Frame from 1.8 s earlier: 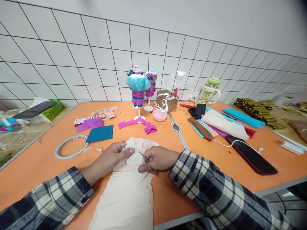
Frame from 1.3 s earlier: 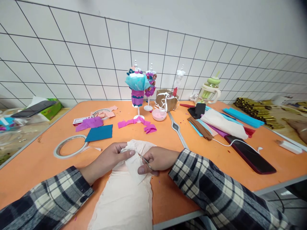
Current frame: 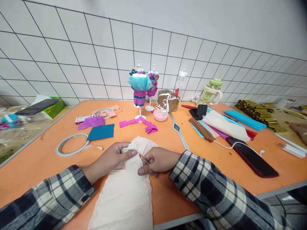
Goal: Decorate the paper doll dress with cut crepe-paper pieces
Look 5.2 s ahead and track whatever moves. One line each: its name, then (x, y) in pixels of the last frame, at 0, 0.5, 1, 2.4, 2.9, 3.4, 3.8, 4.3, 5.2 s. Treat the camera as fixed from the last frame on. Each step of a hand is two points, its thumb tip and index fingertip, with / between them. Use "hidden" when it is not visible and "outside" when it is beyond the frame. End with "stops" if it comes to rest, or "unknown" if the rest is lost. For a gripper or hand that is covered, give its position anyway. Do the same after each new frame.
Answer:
left hand: (138, 153)/(137, 156) (137, 150)/(137, 154) (138, 150)/(138, 154) (138, 158)/(138, 141) (137, 150)/(140, 141) (137, 153)/(140, 139) (138, 153)/(141, 139) (138, 155)/(141, 141) (135, 150)/(138, 139)

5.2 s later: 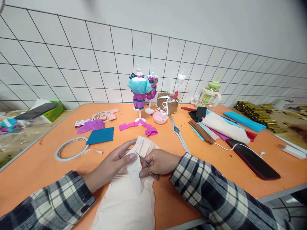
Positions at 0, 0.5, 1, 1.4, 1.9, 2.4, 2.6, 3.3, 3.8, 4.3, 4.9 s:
left hand: (136, 153)/(138, 142) (137, 157)/(139, 141) (138, 159)/(142, 141) (138, 160)/(141, 142) (139, 160)/(143, 143) (139, 162)/(143, 144) (137, 158)/(141, 143) (137, 154)/(135, 134) (137, 154)/(131, 132) (138, 155)/(132, 133) (138, 158)/(141, 148)
right hand: (138, 180)/(148, 178) (139, 183)/(147, 179) (139, 184)/(149, 178) (139, 184)/(149, 178) (138, 184)/(148, 179) (140, 185)/(146, 181) (138, 180)/(147, 177) (137, 180)/(146, 177) (137, 182)/(147, 178) (137, 183)/(147, 179) (142, 189)/(143, 182)

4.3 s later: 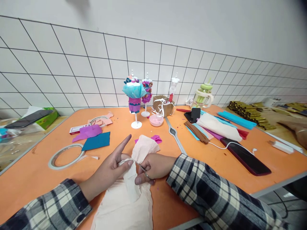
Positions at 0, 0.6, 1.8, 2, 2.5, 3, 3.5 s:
small metal scissors: (143, 170) (144, 171) (143, 175) stops
large pale pink crepe-paper sheet: (125, 199) (126, 201) (125, 204) stops
small pale pink crepe-paper piece: (144, 147) (145, 148) (141, 155) (141, 156) stops
left hand: (134, 159)/(128, 137) (134, 162)/(138, 151) (136, 170)/(137, 169) (137, 173)/(137, 173) (138, 175)/(137, 177) stops
right hand: (134, 187)/(144, 183) (138, 193)/(141, 185) (139, 199)/(142, 191) (138, 202)/(140, 194) (138, 201)/(139, 197) (135, 195)/(137, 197) (137, 194)/(138, 196)

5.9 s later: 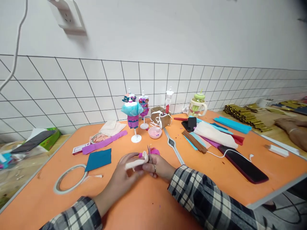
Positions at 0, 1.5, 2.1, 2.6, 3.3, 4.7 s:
small metal scissors: (151, 158) (139, 145) (150, 143) (158, 140) (155, 157) (152, 165)
small pale pink crepe-paper piece: (137, 163) (114, 155) (125, 164) (124, 165) (135, 174) (134, 187)
magenta crepe-paper scraps: (154, 152) (136, 144) (142, 144) (140, 148) stops
left hand: (141, 173)/(143, 160) (105, 154)/(109, 149) (120, 157)/(122, 155) (120, 157)/(121, 158) (132, 163)/(132, 166) (133, 190)/(136, 182)
right hand: (143, 166)/(140, 164) (132, 150)/(135, 145) (145, 146)/(147, 143) (153, 146)/(153, 140) (145, 163)/(148, 161) (142, 174)/(145, 170)

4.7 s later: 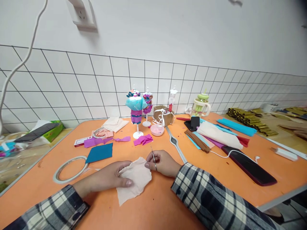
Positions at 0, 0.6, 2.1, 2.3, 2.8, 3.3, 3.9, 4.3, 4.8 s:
small metal scissors: (154, 159) (155, 158) (150, 166) (157, 154) (156, 156) (160, 150) (160, 149) (163, 146) (159, 151)
small pale pink crepe-paper piece: (134, 180) (134, 183) (130, 157) (136, 165) (138, 157) (135, 157) (138, 159) (136, 161) (136, 166)
left hand: (134, 182)/(137, 175) (135, 182)/(131, 184) (134, 166)/(133, 161) (138, 176)/(140, 165) (131, 159)/(135, 153) (127, 159)/(133, 151) (132, 163)/(144, 160) (138, 166)/(142, 165) (141, 172)/(145, 172)
right hand: (143, 167)/(147, 164) (144, 165)/(148, 163) (139, 174)/(139, 169) (144, 160)/(146, 159) (146, 162)/(151, 161) (148, 153)/(150, 148) (149, 154)/(151, 152) (153, 148)/(153, 150) (148, 156)/(149, 149)

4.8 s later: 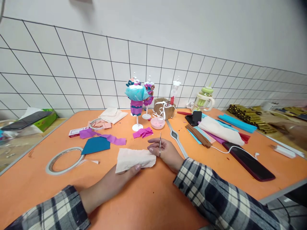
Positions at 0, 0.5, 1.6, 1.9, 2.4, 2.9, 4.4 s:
small metal scissors: (160, 145) (162, 143) (164, 142) (156, 151) (148, 170) (148, 169) (146, 171)
small pale pink crepe-paper piece: (135, 159) (143, 164) (142, 161) (127, 139) (132, 144) (131, 144) (133, 147)
left hand: (141, 166)/(145, 166) (139, 166)/(141, 146) (141, 172)/(144, 165) (129, 151)/(129, 145) (135, 158)/(134, 143) (136, 156)/(135, 142) (139, 156)/(138, 146)
right hand: (148, 150)/(149, 142) (152, 145)/(154, 140) (151, 144)/(153, 145) (146, 158)/(148, 161) (136, 193)/(142, 186) (135, 187)/(144, 189) (132, 185)/(138, 185)

